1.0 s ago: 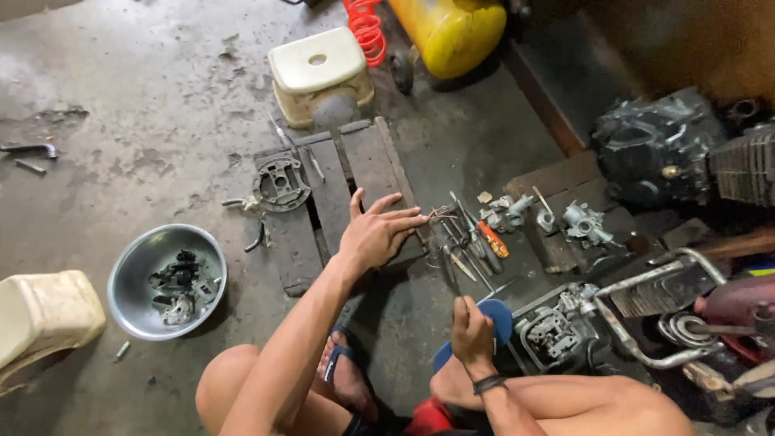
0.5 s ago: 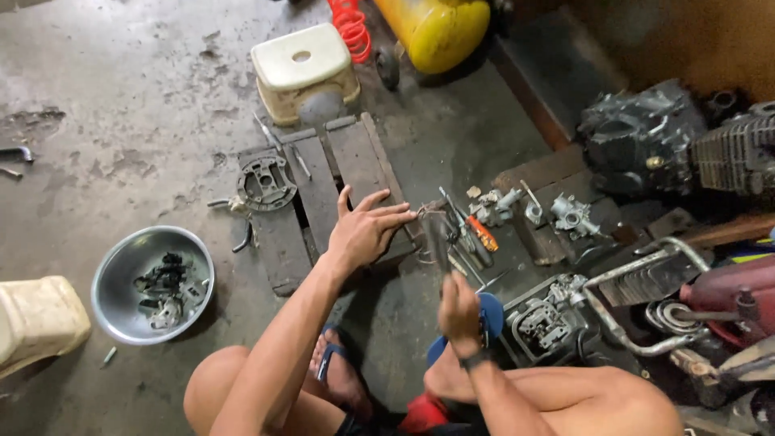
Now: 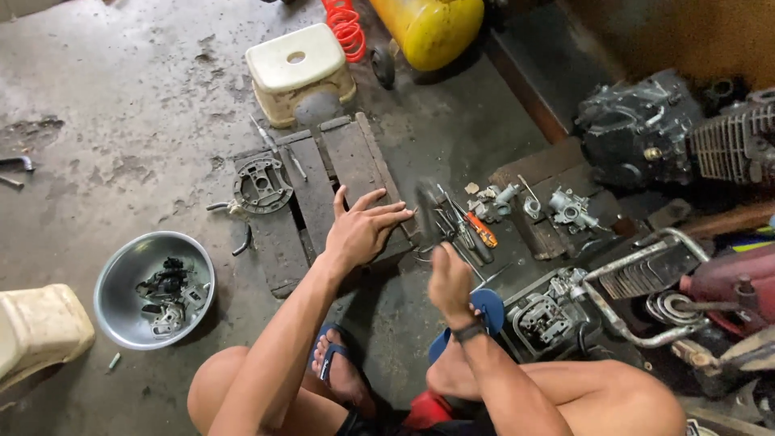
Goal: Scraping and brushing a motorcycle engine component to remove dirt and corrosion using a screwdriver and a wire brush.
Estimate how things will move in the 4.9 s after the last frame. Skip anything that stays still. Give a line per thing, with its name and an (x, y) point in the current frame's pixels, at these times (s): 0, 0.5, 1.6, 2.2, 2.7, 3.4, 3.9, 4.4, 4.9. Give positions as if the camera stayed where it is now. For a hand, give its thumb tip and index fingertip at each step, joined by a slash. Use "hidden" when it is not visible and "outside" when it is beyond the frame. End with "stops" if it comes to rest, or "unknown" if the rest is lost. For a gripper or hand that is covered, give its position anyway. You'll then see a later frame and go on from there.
wire brush with red handle: (434, 235) (429, 236) (444, 263) (431, 260) (507, 250) (521, 288) (505, 293) (495, 299) (489, 294)
small metal engine component with wires: (407, 219) (403, 218) (410, 218) (408, 218) (413, 224) (418, 191) (413, 191) (405, 188) (403, 187)
left hand: (392, 224)/(410, 216) (395, 223)/(409, 212) (393, 222)/(411, 213) (389, 223)/(408, 215) (411, 226)/(419, 223) (415, 205)/(424, 172) (407, 197)/(422, 193) (395, 187)/(418, 185) (399, 193)/(410, 180)
right hand: (440, 249)/(433, 254) (435, 256)/(435, 275) (450, 287)/(446, 284) (427, 291)/(430, 281) (506, 274)/(487, 294) (505, 300)/(489, 299) (487, 313)/(490, 322) (481, 319)/(475, 325) (480, 318)/(472, 314)

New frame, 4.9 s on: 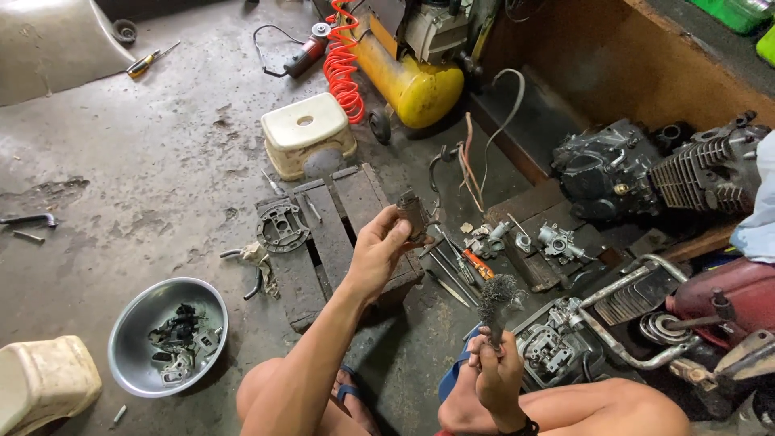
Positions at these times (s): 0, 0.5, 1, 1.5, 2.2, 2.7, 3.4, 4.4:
wire brush with red handle: (492, 319) (484, 310) (486, 297) (448, 292) (434, 265) (434, 263) (438, 270) (429, 248)
small metal engine component with wires: (412, 219) (422, 240) (418, 220) (400, 253) stops
left hand: (409, 224)/(417, 213) (417, 248)/(422, 229) (410, 221)/(413, 212) (403, 262)/(399, 241) stops
right hand: (485, 342)/(478, 339) (479, 340)/(473, 331) (481, 335)/(487, 318) (465, 331)/(462, 302) (450, 299)/(445, 273) (451, 294)/(446, 271) (458, 307)/(452, 282) (442, 272)/(438, 251)

